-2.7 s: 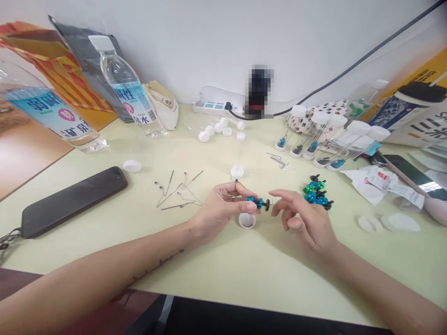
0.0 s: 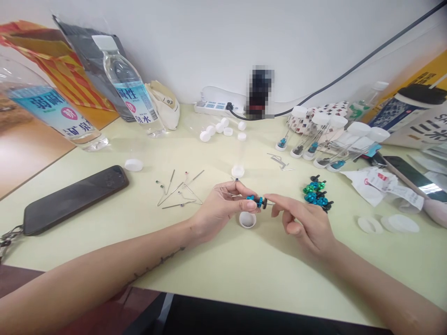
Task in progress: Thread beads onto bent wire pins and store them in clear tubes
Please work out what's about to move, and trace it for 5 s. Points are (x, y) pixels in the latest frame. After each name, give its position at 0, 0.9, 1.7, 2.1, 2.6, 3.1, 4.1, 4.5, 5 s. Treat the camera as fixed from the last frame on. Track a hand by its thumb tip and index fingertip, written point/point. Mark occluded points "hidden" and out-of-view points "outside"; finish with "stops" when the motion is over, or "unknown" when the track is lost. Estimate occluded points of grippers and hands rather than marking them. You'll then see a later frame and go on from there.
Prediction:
blue bead on bent wire pin: (256, 201) (259, 204) (267, 213) (265, 218) (262, 220) (243, 182) (206, 148) (217, 149) (235, 163)
small metal hex key: (270, 204) (271, 204) (265, 204) (265, 204) (265, 204) (263, 207) (247, 134) hidden hidden
left hand: (258, 208)/(252, 201) (259, 210)/(254, 203) (266, 212)/(257, 225) (267, 222)/(248, 231) (269, 231)/(254, 232) (250, 188)/(249, 190) (212, 150)/(218, 150) (219, 155)/(219, 145) (230, 159)/(232, 163)
right hand: (292, 225)/(268, 201) (279, 223)/(269, 205) (270, 221)/(267, 216) (273, 228)/(271, 229) (272, 229)/(269, 232) (275, 200)/(269, 202) (252, 129)/(253, 136) (250, 125)/(243, 117) (253, 133)/(247, 150)

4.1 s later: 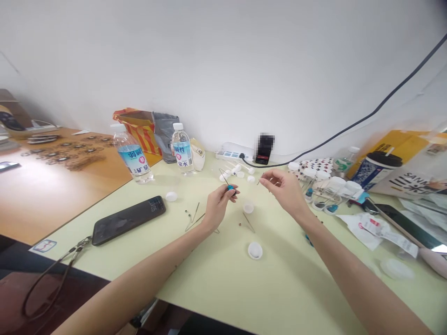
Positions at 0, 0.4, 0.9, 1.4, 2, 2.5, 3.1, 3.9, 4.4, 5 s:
blue bead on bent wire pin: (230, 188) (238, 189) (252, 200) (266, 182) (256, 196) (255, 199) (250, 200) (247, 201) (246, 202) (235, 200)
clear tube with white base: (249, 197) (249, 197) (250, 196) (250, 195) (250, 200) (249, 203) (250, 201) (252, 200) (251, 201) (242, 191)
small metal hex key: (259, 181) hidden hidden hidden hidden hidden hidden hidden hidden (291, 209)
left hand: (234, 189)/(237, 190) (239, 193)/(239, 186) (248, 197)/(249, 200) (254, 207)/(256, 195) (253, 210)/(257, 201) (252, 208)/(258, 197) (251, 206)/(256, 196) (252, 207)/(257, 197) (251, 206)/(255, 195) (245, 197)/(246, 188)
right hand: (262, 179)/(263, 182) (261, 177)/(257, 171) (263, 183)/(260, 192) (282, 165)/(278, 172) (263, 179)/(264, 188) (271, 179)/(267, 182) (272, 181)/(266, 184) (284, 199)/(266, 198) (277, 205)/(260, 197) (289, 189)/(284, 184)

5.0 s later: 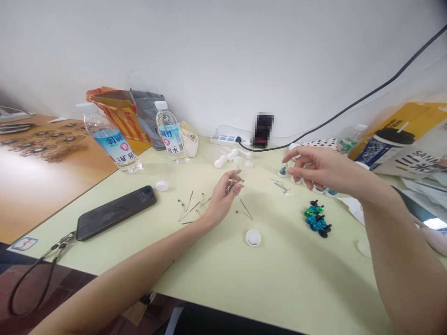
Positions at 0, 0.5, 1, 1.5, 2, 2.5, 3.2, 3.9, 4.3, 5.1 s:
blue bead on bent wire pin: (230, 187) (235, 188) hidden hidden hidden (233, 193) (238, 198) (238, 200) (237, 199) (269, 165)
clear tube with white base: (237, 177) (240, 178) (236, 180) (233, 177) (235, 179) (240, 186) (252, 189) (252, 189) (251, 188) (272, 156)
white tube cap: (365, 248) (365, 248) (365, 248) (365, 248) hidden hidden (277, 169) (271, 167) (270, 169) (277, 142)
left hand: (240, 184)/(242, 174) (245, 188)/(243, 178) (238, 183)/(239, 175) (236, 179)/(234, 172) (238, 183)/(237, 174) (246, 191)/(245, 178) (249, 200)/(255, 180) (249, 201)/(254, 182) (250, 200)/(255, 184) (273, 164)/(270, 157)
right hand: (290, 173)/(284, 168) (314, 197)/(314, 198) unknown

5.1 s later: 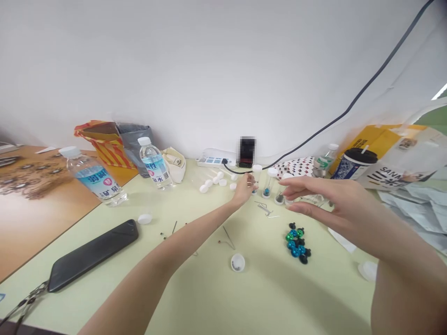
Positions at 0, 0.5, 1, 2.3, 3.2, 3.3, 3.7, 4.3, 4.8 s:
clear tube with white base: (199, 183) (201, 183) (195, 188) (248, 224) stops
green metallic bead: (291, 243) (291, 243) (291, 243) (291, 243) (291, 243) (277, 243) (259, 259) hidden hidden
bent wire pin with red tip: (194, 228) (194, 228) (194, 228) (194, 228) hidden hidden hidden (217, 237) (237, 261)
left hand: (257, 187)/(254, 181) (210, 183)/(203, 177) (201, 197)/(196, 195) (200, 218)/(201, 220) (208, 227)/(204, 236) (208, 229)/(202, 237) (204, 234)/(201, 240) (219, 238)/(217, 241) (238, 264)/(233, 275)
right hand: (290, 206)/(279, 190) (302, 209)/(289, 192) (285, 223)/(272, 205) (260, 229)/(264, 223) (286, 235)/(287, 241) (280, 238)/(282, 248) (256, 251)/(262, 257) (252, 252)/(242, 245) (249, 260)/(246, 266)

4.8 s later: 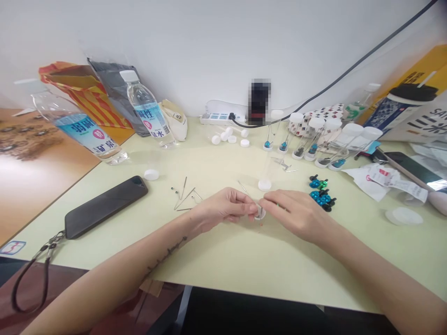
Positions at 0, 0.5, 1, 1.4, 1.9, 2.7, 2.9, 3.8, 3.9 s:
bent wire pin with red tip: (257, 207) (293, 181) (292, 193) (290, 193) (283, 197) stops
left hand: (260, 208)/(254, 219) (261, 208)/(257, 202) (265, 222)/(264, 210) (267, 225)/(263, 209) (268, 230)/(274, 207) (270, 227)/(273, 202) (261, 205)/(264, 196) (237, 194)/(235, 198) (235, 192)/(235, 195)
right hand: (271, 205)/(265, 212) (288, 194)/(287, 197) (285, 201)/(288, 206) (283, 199)/(284, 202) (280, 201)/(278, 207) (278, 210)/(272, 204) (296, 175)/(285, 175) (292, 182)/(291, 187) (292, 181)/(290, 184)

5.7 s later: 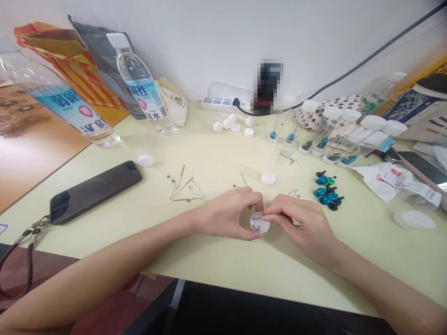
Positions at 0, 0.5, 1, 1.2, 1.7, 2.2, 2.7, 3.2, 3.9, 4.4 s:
green metallic bead: (276, 204) (276, 204) (276, 204) (276, 204) (276, 204) (276, 202) (265, 187) (266, 187) (262, 187) (261, 184)
bent wire pin with red tip: (293, 192) (293, 192) (293, 192) (293, 192) (293, 192) (293, 192) (272, 172) (275, 151) (276, 155) (258, 157)
white cap holding small screws: (260, 222) (254, 213) (255, 208) (255, 211) (260, 212) stops
small metal hex key: (258, 218) (255, 211) (259, 204) (273, 199) (304, 184) (305, 186) (300, 186) (281, 192) stops
left hand: (262, 236)/(258, 220) (256, 223)/(253, 210) (257, 219)/(252, 206) (258, 222)/(257, 211) (272, 207)/(279, 199) (276, 207)/(280, 206) (272, 195)/(265, 191) (274, 198)/(272, 190) (271, 198)/(277, 186) (270, 193)/(264, 186)
right hand: (268, 216)/(266, 223) (275, 213)/(266, 216) (275, 207)/(271, 211) (287, 201)/(287, 205) (319, 189)/(318, 195) (318, 191)/(318, 196) (313, 194)/(313, 197) (296, 202)/(294, 203) stops

